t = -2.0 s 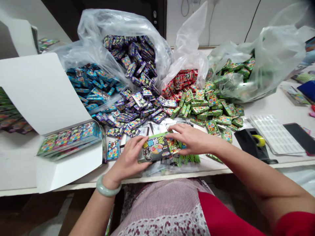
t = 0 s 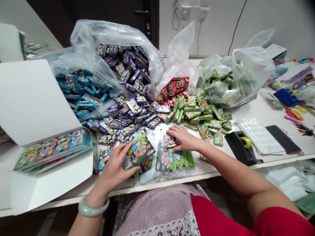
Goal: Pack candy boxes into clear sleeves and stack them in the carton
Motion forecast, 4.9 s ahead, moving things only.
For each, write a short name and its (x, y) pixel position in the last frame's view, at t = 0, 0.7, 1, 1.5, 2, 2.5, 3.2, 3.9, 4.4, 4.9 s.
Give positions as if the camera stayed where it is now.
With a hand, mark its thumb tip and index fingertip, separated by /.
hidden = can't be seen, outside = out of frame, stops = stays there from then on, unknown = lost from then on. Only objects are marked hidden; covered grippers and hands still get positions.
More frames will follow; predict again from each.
clear sleeve with black-green printed card: (138, 151) (145, 154) (146, 156) (139, 154) (125, 153) (134, 152) (144, 156) (140, 155) (124, 165) (118, 161)
red candy box: (170, 140) (165, 147) (164, 147) (152, 147) hidden hidden hidden hidden hidden hidden
purple candy box: hidden hidden hidden hidden (152, 122) (171, 143) (164, 150) (153, 146) hidden hidden
left hand: (137, 165)/(133, 143) (140, 169)/(137, 145) (143, 172)/(140, 146) (139, 167)/(134, 144) (126, 166)/(117, 146) (133, 167)/(127, 145) (139, 171)/(138, 148) (140, 172)/(135, 147) (124, 190)/(110, 158) (115, 185)/(102, 158)
right hand: (172, 150)/(166, 131) (171, 156)/(156, 142) (169, 157)/(154, 141) (153, 139)/(148, 133) (151, 117)/(151, 117) (173, 139)/(166, 138) (173, 156)/(156, 143) (159, 160)/(148, 137) (106, 116)/(106, 117) (94, 98)/(96, 99)

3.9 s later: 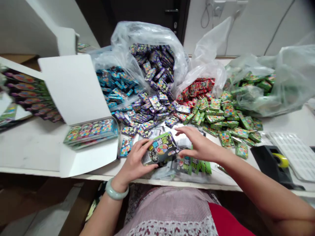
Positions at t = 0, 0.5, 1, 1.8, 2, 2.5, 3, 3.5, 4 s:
clear sleeve with black-green printed card: (160, 149) (145, 154) (140, 150) (154, 147) (158, 148) (165, 150) (166, 150) (177, 171) (172, 173)
blue candy box: hidden hidden hidden (187, 137) (189, 140) (185, 144) (178, 139) (177, 148) (170, 151)
left hand: (158, 164)/(157, 141) (144, 177)/(135, 146) (135, 170)/(127, 145) (150, 160)/(148, 141) (155, 161)/(155, 141) (160, 163)/(161, 142) (164, 164)/(161, 141) (172, 160)/(166, 143) (166, 164)/(164, 150)
right hand: (178, 157)/(170, 133) (134, 108)/(133, 109) (124, 91)/(125, 92) (189, 147)/(194, 140) (192, 155)/(187, 133) (191, 153)/(181, 135) (179, 155)/(177, 133) (185, 154)/(178, 149) (177, 156)/(171, 151)

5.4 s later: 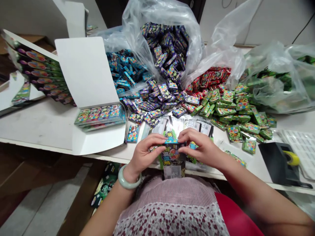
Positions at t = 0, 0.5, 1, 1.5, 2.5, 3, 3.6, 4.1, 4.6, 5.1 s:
clear sleeve with black-green printed card: (173, 159) (179, 155) (179, 153) (188, 154) (177, 161) (95, 115) hidden hidden hidden hidden
blue candy box: (171, 141) (177, 134) (178, 131) (189, 133) (178, 142) hidden hidden hidden hidden hidden
white sticker sheet: hidden (233, 152) (233, 152) hidden hidden hidden (228, 153) (236, 151) (248, 134) (242, 138)
left hand: (164, 147)/(166, 145) (168, 138)/(169, 136) (171, 134)/(170, 130) (177, 135)/(177, 134) (169, 157)/(170, 145) (100, 117)/(106, 110) (207, 137)/(207, 133) (227, 138)/(229, 138) (243, 130)/(241, 124) (238, 128)/(237, 121)
right hand: (180, 148)/(180, 146) (188, 140)/(185, 137) (226, 138)/(224, 139) (204, 134)/(205, 136) (176, 138)/(177, 139) (183, 141)/(182, 142) (252, 158)/(253, 154) (256, 157)/(258, 155) (274, 141)/(269, 139) (270, 142)/(266, 138)

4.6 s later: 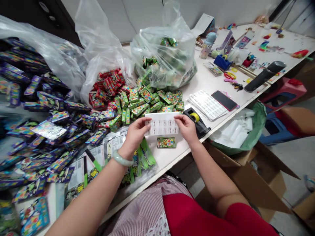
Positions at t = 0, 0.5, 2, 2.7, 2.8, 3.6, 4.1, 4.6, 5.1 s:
white sticker sheet: (162, 124) (148, 138) (138, 172) (141, 169) (147, 165) (157, 149) (164, 147) (160, 152) (155, 158)
green candy box: (166, 142) (166, 142) hidden hidden hidden (180, 129) (167, 146) (164, 148) (161, 151)
clear sleeve with black-green printed card: hidden hidden hidden hidden hidden hidden (114, 160) (114, 160) (110, 175)
left hand: (152, 126)/(151, 121) (136, 135)/(134, 128) (120, 151)/(120, 154) (130, 151)/(127, 150) (136, 151)/(132, 149) (147, 142)/(144, 141) (155, 141)/(158, 137) (112, 175)/(103, 163) (106, 176)/(97, 162)
right hand: (176, 121)/(175, 119) (164, 130)/(163, 126) (148, 148)/(154, 149) (151, 146)/(156, 147) (155, 145)/(159, 146) (184, 139)/(184, 134) (177, 151)/(172, 146) (123, 153)/(120, 144) (110, 145)/(114, 143)

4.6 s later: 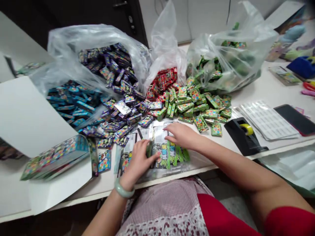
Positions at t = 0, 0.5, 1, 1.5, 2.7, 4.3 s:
clear sleeve with black-green printed card: (160, 147) (157, 152) (143, 143) (131, 144) (143, 170) (132, 188)
left hand: (155, 152)/(149, 141) (153, 152)/(148, 138) (139, 148)/(140, 136) (124, 140)/(126, 133) (131, 153)/(130, 138) (127, 165)/(130, 162)
right hand: (168, 139)/(166, 130) (161, 128)/(163, 128) (146, 138)/(146, 139) (132, 148)/(135, 133) (149, 163)/(152, 151) (144, 159)/(143, 158)

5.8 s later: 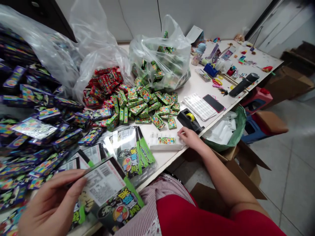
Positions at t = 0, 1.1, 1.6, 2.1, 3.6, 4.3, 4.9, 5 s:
clear sleeve with black-green printed card: hidden (96, 215) (76, 189) (96, 171) (82, 186) (49, 199) (43, 200) (47, 197)
green candy box: (158, 121) (158, 121) (158, 121) (158, 121) (111, 162) hidden hidden hidden
red candy box: hidden hidden hidden hidden hidden (99, 108) (81, 114) (87, 126)
right hand: (179, 134)/(179, 134) (86, 172)/(89, 173) (136, 126)/(135, 127) (161, 122)/(162, 121) (116, 174)/(86, 167) (99, 106)/(99, 107) (93, 116)/(83, 104) (100, 130)/(89, 115)

